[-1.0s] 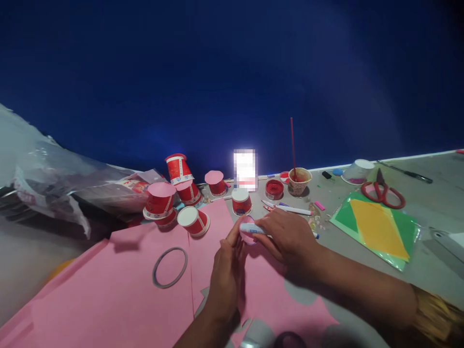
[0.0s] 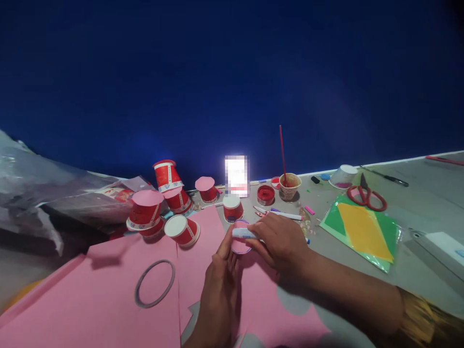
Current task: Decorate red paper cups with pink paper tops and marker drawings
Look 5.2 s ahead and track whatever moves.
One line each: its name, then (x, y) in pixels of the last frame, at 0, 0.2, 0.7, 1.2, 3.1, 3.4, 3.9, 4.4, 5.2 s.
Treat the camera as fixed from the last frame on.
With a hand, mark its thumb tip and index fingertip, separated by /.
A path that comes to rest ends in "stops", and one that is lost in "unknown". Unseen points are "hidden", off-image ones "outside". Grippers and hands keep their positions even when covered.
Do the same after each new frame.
white and blue glue tube: (246, 234) (248, 232) (245, 236) (244, 240) (250, 238) (248, 242) (258, 219) (265, 241) (265, 242)
pink paper circle: (241, 239) (240, 239) (240, 239) (240, 241) (241, 241) (241, 241) (237, 247) (234, 242) (253, 272)
left hand: (213, 250)/(233, 228) (220, 243)/(228, 228) (230, 245)/(226, 259) (233, 250)/(226, 267) (223, 247)/(234, 232) (234, 248)/(231, 247) (227, 251)/(224, 262) (228, 248)/(222, 260) (227, 242)/(227, 239)
right hand: (245, 238)/(251, 236) (244, 237)/(250, 234) (241, 243)/(250, 239) (241, 246)/(250, 242) (247, 242)/(249, 237) (246, 244)/(252, 241) (257, 219)/(261, 231) (265, 243)/(273, 250) (273, 245)/(276, 246)

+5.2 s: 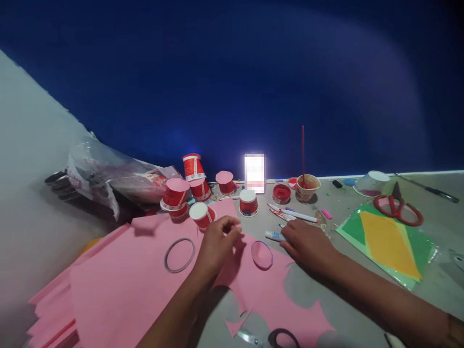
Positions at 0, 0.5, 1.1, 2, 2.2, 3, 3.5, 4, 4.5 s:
white and blue glue tube: (276, 236) (297, 208) (279, 214) (280, 210) (279, 217) (286, 227) (290, 227) (294, 227) (285, 215)
red paper cup: (248, 202) (248, 213) (249, 231) (247, 229) (251, 233) (254, 243) (253, 243) (252, 242) (261, 248)
right hand: (284, 239)/(287, 241) (293, 207)/(292, 209) (279, 218)/(274, 212) (278, 207)/(278, 211) (276, 217)/(274, 218) (289, 234)/(278, 234) (295, 238)/(282, 238) (294, 235)/(284, 228) (283, 215)/(280, 214)

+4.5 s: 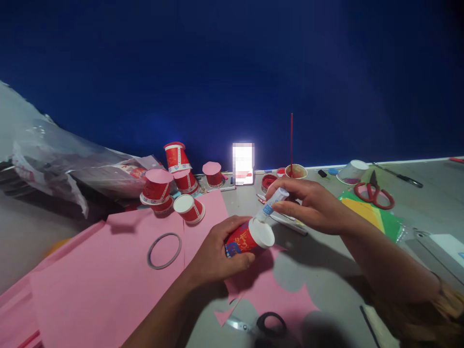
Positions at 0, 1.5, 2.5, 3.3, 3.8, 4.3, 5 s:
white and blue glue tube: (273, 204) (280, 208) (290, 169) (303, 186) (297, 190) stops
red paper cup: (249, 239) (243, 234) (221, 220) (220, 220) hidden hidden (218, 221)
left hand: (253, 256)/(258, 225) (252, 250)/(255, 223) (233, 223)/(216, 203) (228, 220)/(213, 205) unknown
right hand: (271, 204)/(267, 203) (276, 212)/(272, 207) (292, 173)/(284, 169) (298, 192)/(296, 189) (297, 197)/(300, 194) (268, 236)/(274, 239) (260, 234)/(255, 232)

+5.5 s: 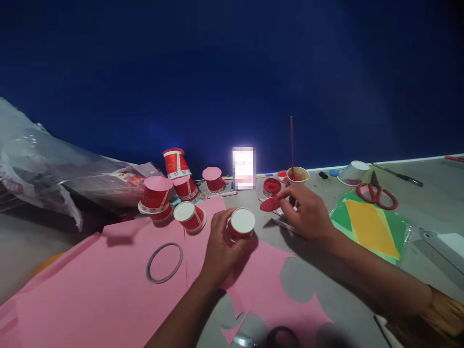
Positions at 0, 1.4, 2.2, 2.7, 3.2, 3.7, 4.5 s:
pink paper circle: (270, 204) (250, 214) (253, 217) (253, 218) (227, 206) (229, 207) (230, 217)
red paper cup: (241, 228) (253, 229) (253, 229) (253, 229) (244, 215) (250, 218) (249, 225)
left hand: (245, 237)/(237, 212) (242, 219)/(234, 230) (242, 221)/(235, 232) (259, 238)/(249, 216) (244, 225)/(229, 199) (232, 236)/(227, 202) (241, 221)/(235, 202)
right hand: (282, 201)/(278, 204) (269, 212)/(262, 204) (274, 225)/(261, 203) (281, 220)/(266, 204) (264, 234)/(254, 231) (263, 223)/(258, 231) (260, 227)/(256, 240)

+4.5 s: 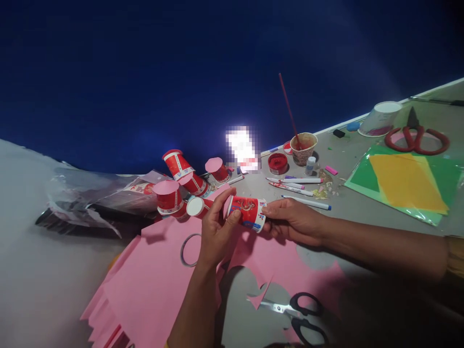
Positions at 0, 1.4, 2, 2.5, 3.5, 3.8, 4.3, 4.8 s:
pink paper circle: (228, 207) (227, 200) (223, 204) (216, 204) (218, 204) (219, 203) (220, 202) (218, 226)
red paper cup: (246, 212) (247, 203) (244, 210) (236, 211) (238, 214) (238, 212) (240, 211) (241, 229)
left hand: (241, 208)/(234, 190) (202, 195)/(219, 191) (239, 218)/(223, 186) (234, 208)/(219, 186) (218, 206)/(219, 187) (220, 206)/(221, 188) (200, 210)/(209, 184) (174, 212)/(207, 188)
right hand: (258, 211)/(260, 223) (259, 209)/(269, 223) (261, 197)/(265, 203) (249, 220)/(258, 227) (255, 210)/(256, 214) (255, 210)/(256, 214) (256, 208)/(258, 209) (255, 220)/(259, 223)

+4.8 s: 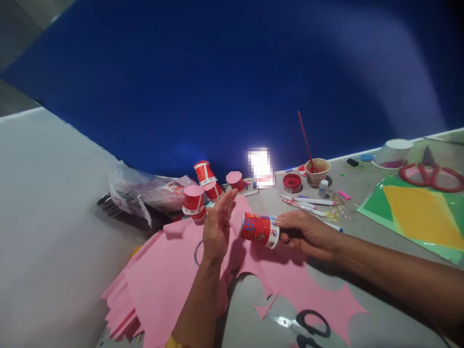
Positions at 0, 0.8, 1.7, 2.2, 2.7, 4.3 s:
pink paper circle: (239, 225) (240, 224) (244, 205) (254, 208) (265, 203) (245, 206)
red paper cup: (259, 229) (259, 230) (261, 210) (258, 216) (269, 212) (263, 212)
left hand: (209, 205)/(233, 192) (225, 207)/(244, 198) (266, 215)/(258, 209) (264, 219)/(251, 204) (271, 224)/(257, 200) (256, 219)/(253, 202)
right hand: (271, 224)/(274, 229) (270, 225)/(274, 232) (269, 223)/(271, 233) (280, 215)/(281, 220) (286, 210)/(284, 213) (278, 214)/(280, 220)

